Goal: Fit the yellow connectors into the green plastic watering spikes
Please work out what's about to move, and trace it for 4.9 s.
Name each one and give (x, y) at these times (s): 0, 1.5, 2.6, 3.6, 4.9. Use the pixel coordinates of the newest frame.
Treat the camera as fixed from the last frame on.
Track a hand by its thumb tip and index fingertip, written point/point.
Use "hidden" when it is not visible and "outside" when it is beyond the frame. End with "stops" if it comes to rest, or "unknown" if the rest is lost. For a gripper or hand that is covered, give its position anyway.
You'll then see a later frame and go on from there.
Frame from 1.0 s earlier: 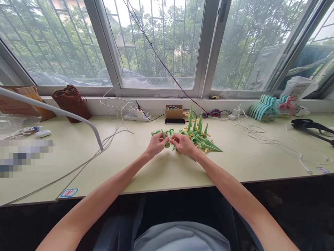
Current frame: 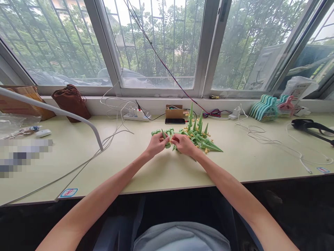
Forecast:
green plastic watering spike: (166, 139) (166, 139) (169, 141) (185, 126) hidden
left hand: (172, 137)/(168, 140) (171, 138)/(168, 140) (170, 133)/(168, 142) (168, 137)/(168, 140) (157, 133)/(159, 132)
right hand: (172, 141)/(174, 144) (172, 141)/(178, 145) (167, 144)/(170, 138) (184, 128)/(182, 129) (170, 144)/(169, 140)

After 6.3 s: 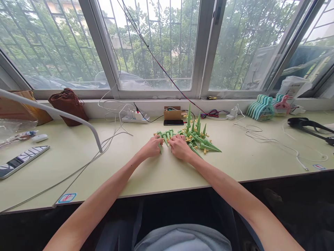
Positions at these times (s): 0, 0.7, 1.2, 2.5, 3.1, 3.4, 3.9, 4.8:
left hand: (156, 149)/(162, 147) (160, 142)/(163, 144) (169, 141)/(165, 146) (167, 139)/(163, 144) stops

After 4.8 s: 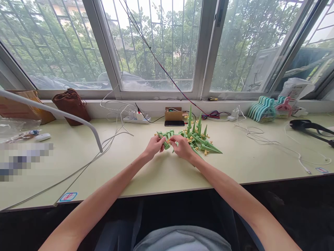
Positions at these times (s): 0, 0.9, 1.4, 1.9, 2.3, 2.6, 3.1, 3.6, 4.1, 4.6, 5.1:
left hand: (167, 138)/(165, 141) (169, 137)/(166, 141) (170, 138)/(166, 143) (170, 137)/(166, 142) (169, 137)/(165, 141) (170, 136)/(167, 142) (162, 131)/(169, 137) (170, 134)/(169, 140) (174, 143)/(168, 142) (165, 132)/(164, 140) (167, 133)/(167, 150)
right hand: (171, 142)/(170, 144) (172, 140)/(170, 143) (172, 140)/(170, 143) (172, 140)/(173, 145) (168, 141)/(172, 146) (170, 141)/(174, 147) (173, 138)/(178, 145) (172, 137)/(175, 143) (173, 137)/(179, 144) (173, 136)/(178, 143) (172, 137)/(176, 143)

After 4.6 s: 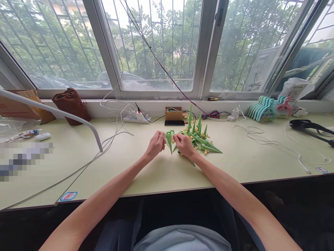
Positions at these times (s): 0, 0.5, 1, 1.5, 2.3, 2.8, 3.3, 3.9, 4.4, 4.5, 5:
left hand: (165, 132)/(164, 139) (167, 133)/(167, 150) (172, 138)/(169, 144) (173, 141)/(171, 140) (171, 136)/(169, 139) (171, 140)/(169, 141) (172, 135)/(168, 139) (167, 133)/(170, 143) (168, 134)/(168, 138) (168, 135)/(169, 137) (174, 144)/(170, 132)

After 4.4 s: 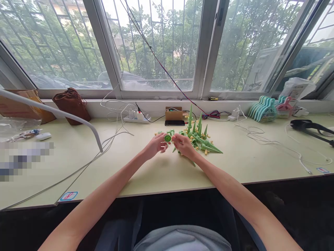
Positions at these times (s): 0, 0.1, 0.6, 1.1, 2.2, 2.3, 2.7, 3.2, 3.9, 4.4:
green plastic watering spike: (168, 138) (168, 139) (171, 137) (170, 135) (172, 145) (170, 144) (170, 143) (170, 139) stops
left hand: (168, 134)/(169, 138) (169, 135)/(169, 137) (174, 144)/(170, 132) (166, 131)/(167, 137) (175, 143)/(170, 138) (174, 140)/(170, 138) (173, 141)/(169, 137) (168, 133)/(167, 134) (169, 133)/(174, 147) (169, 134)/(170, 143)

